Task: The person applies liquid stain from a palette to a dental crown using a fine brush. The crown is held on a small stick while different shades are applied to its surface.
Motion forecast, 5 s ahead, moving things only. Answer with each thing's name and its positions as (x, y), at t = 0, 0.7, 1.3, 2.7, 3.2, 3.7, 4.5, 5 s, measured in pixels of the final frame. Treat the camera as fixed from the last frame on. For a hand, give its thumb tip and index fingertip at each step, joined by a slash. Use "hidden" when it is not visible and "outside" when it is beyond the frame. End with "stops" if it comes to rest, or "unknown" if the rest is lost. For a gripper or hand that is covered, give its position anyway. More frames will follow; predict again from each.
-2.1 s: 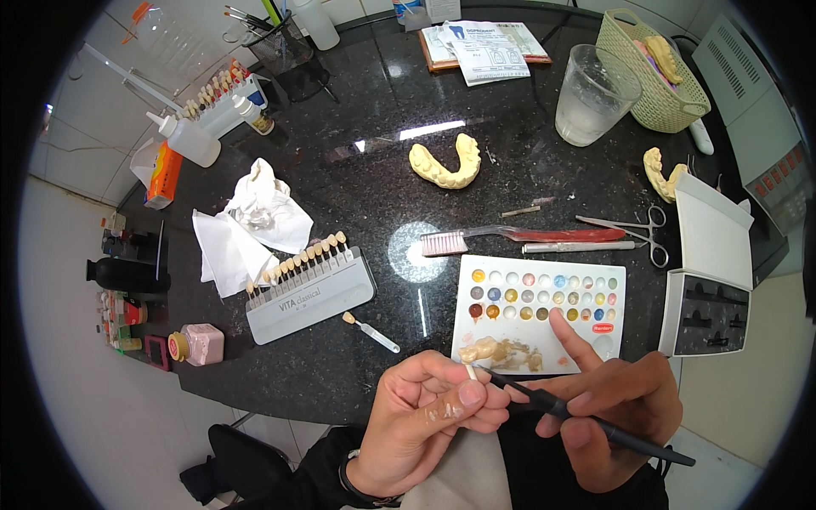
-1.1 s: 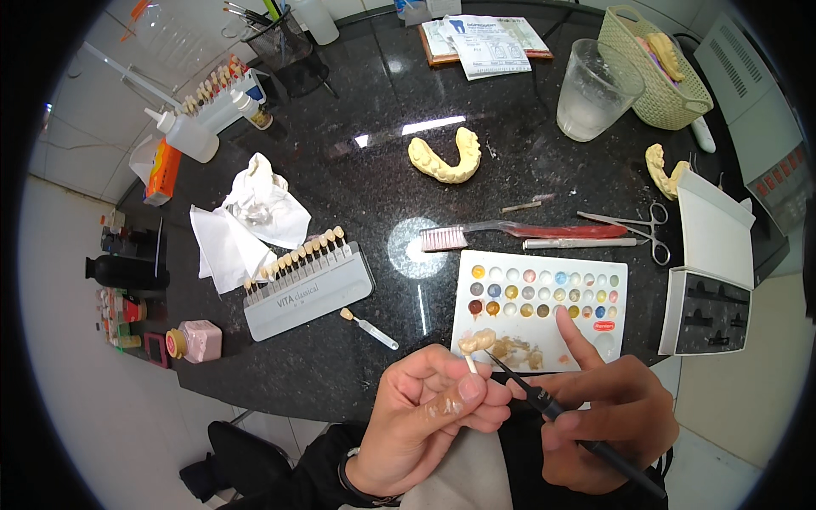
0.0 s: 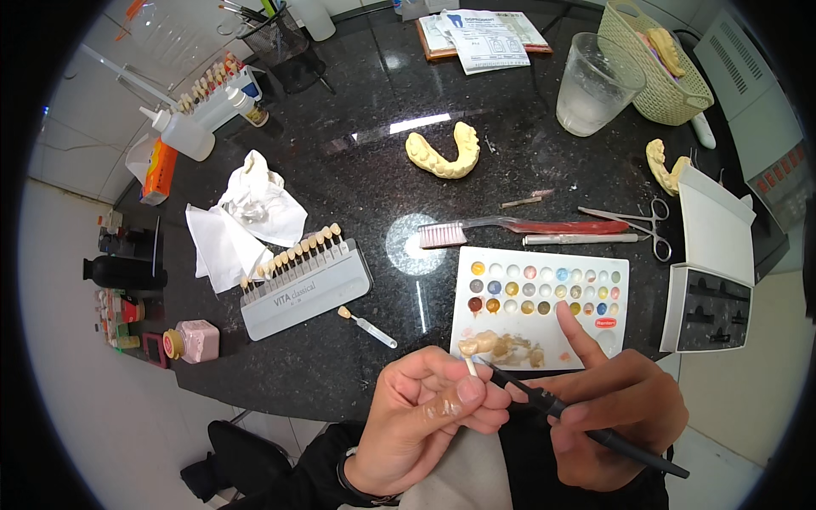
fine black-handled brush: (583, 423) (591, 408) (597, 414) (589, 411) (604, 406) (568, 407) (574, 417) (579, 408)
right hand: (550, 427)/(574, 418) (559, 415)/(593, 385) (577, 429)/(608, 389) (563, 422)/(601, 390) (583, 418)/(607, 383) (548, 422)/(571, 402) (550, 427)/(579, 409) (559, 420)/(585, 393)

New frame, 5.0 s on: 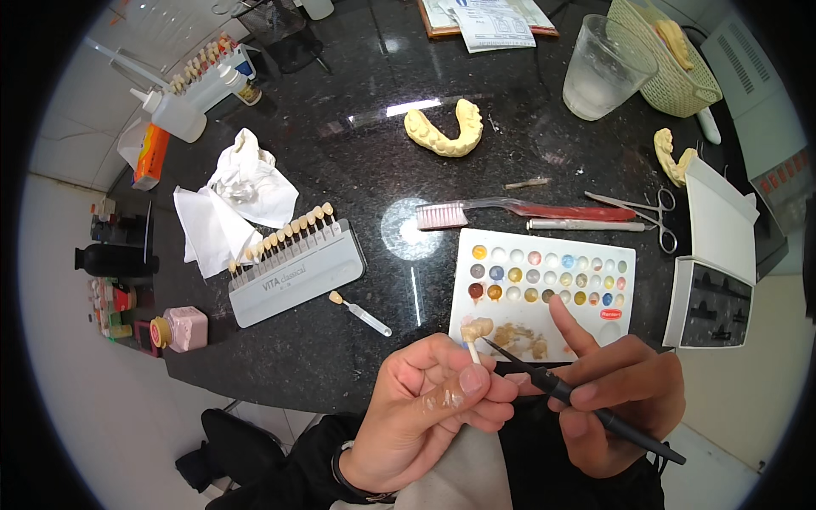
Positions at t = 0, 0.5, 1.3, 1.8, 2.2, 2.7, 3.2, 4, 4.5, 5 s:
fine black-handled brush: (587, 405) (588, 406) (594, 406) (592, 422) (589, 421) (588, 421) (590, 425) (594, 416) (582, 436) (570, 438)
right hand: (566, 418)/(593, 389) (565, 416)/(596, 388) (567, 414)/(596, 384) (583, 442)/(615, 395) (576, 440)/(608, 397) (579, 442)/(606, 388) (578, 444)/(608, 392) (594, 431)/(616, 385) (554, 451)/(597, 418) (540, 440)/(581, 421)

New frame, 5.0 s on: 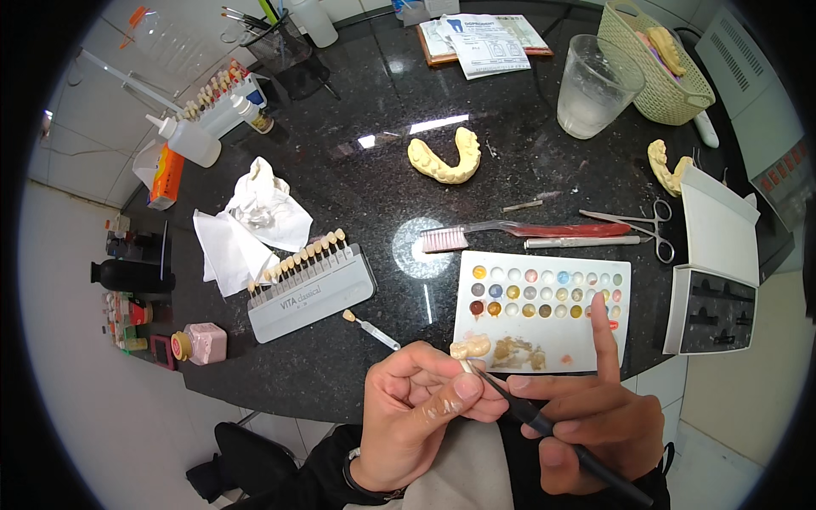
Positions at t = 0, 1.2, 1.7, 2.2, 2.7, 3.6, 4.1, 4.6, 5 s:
dental crown on a small white stick: (468, 349) (468, 354) (471, 383) (473, 384) (475, 387) (471, 406) (468, 409) stops
fine black-handled brush: (561, 440) (571, 444) (572, 454) (575, 455) (575, 452) (569, 465) stops
left hand: (458, 386)/(458, 371) (458, 381)/(451, 367) (464, 399)/(442, 389) (468, 401)/(445, 391) (467, 405)/(444, 392) (453, 406)/(448, 384) (455, 410)/(443, 390) stops
right hand: (532, 442)/(571, 424) (569, 441)/(591, 413) (590, 463)/(599, 415) (589, 470)/(597, 418) (589, 464)/(600, 415) (585, 479)/(592, 426) (583, 475)/(588, 423) (586, 476)/(587, 422) (590, 473)/(591, 424)

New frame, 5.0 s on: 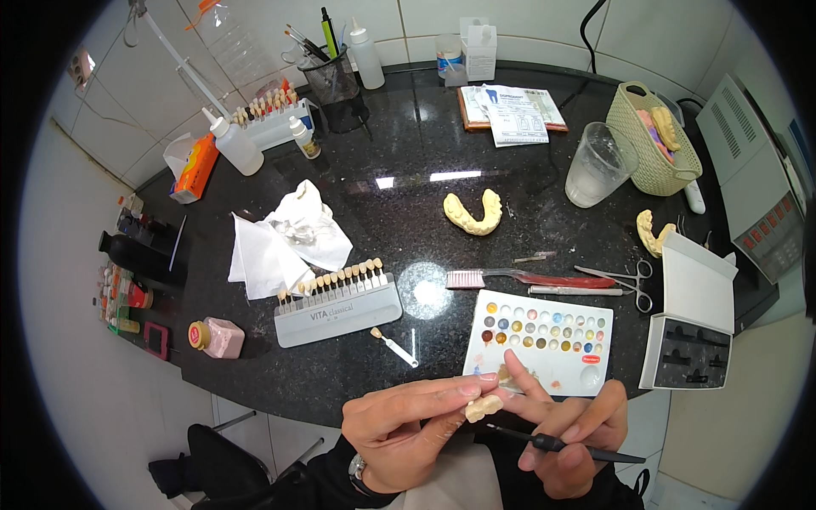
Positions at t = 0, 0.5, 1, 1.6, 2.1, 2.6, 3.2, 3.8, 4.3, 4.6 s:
dental crown on a small white stick: (482, 407) (479, 414) (458, 407) (468, 414) stops
fine black-handled brush: (565, 446) (625, 420) (598, 430) (571, 473) (576, 471) (575, 469) (584, 470) (578, 463) (581, 469) (576, 475)
left hand: (473, 408)/(465, 388) (466, 400)/(461, 382) (458, 398)/(444, 376) (454, 402)/(454, 380) (455, 401)/(455, 381) (449, 395)/(451, 383) stops
right hand: (582, 447)/(579, 418) (624, 429)/(622, 392) (606, 442)/(604, 397) (531, 471)/(562, 452) (541, 474)/(572, 448) (540, 473)/(576, 443) (554, 477)/(584, 446) (549, 473)/(579, 436) (547, 476)/(580, 447) (536, 479)/(574, 455)

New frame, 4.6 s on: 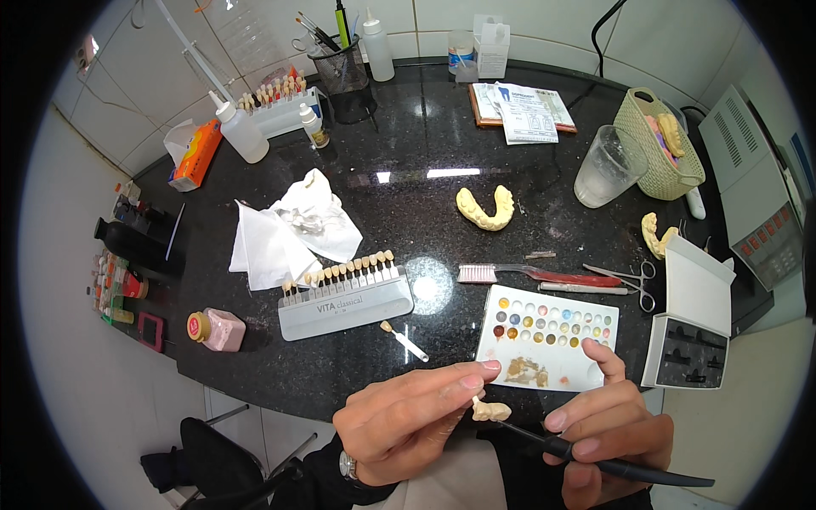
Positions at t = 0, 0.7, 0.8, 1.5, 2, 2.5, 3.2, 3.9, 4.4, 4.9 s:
dental crown on a small white stick: (488, 411) (486, 410) (489, 410) (471, 361) (471, 363) (485, 406) stops
fine black-handled brush: (599, 463) (594, 465) (598, 462) (536, 456) (546, 457) (614, 461) (599, 457) (591, 458) stops
left hand: (467, 390)/(473, 376) (465, 390)/(470, 376) (465, 389)/(471, 375) (462, 379)/(440, 380) (466, 380)/(444, 376) (460, 386)/(464, 374) (466, 386)/(468, 374) stops
right hand: (562, 469)/(596, 443) (562, 477)/(589, 450) (562, 475)/(591, 448) (504, 455)/(525, 450) (521, 455)/(544, 442) (566, 453)/(595, 434) (561, 466)/(590, 438) (556, 456)/(582, 442) (551, 461)/(582, 443) (561, 455)/(581, 456)

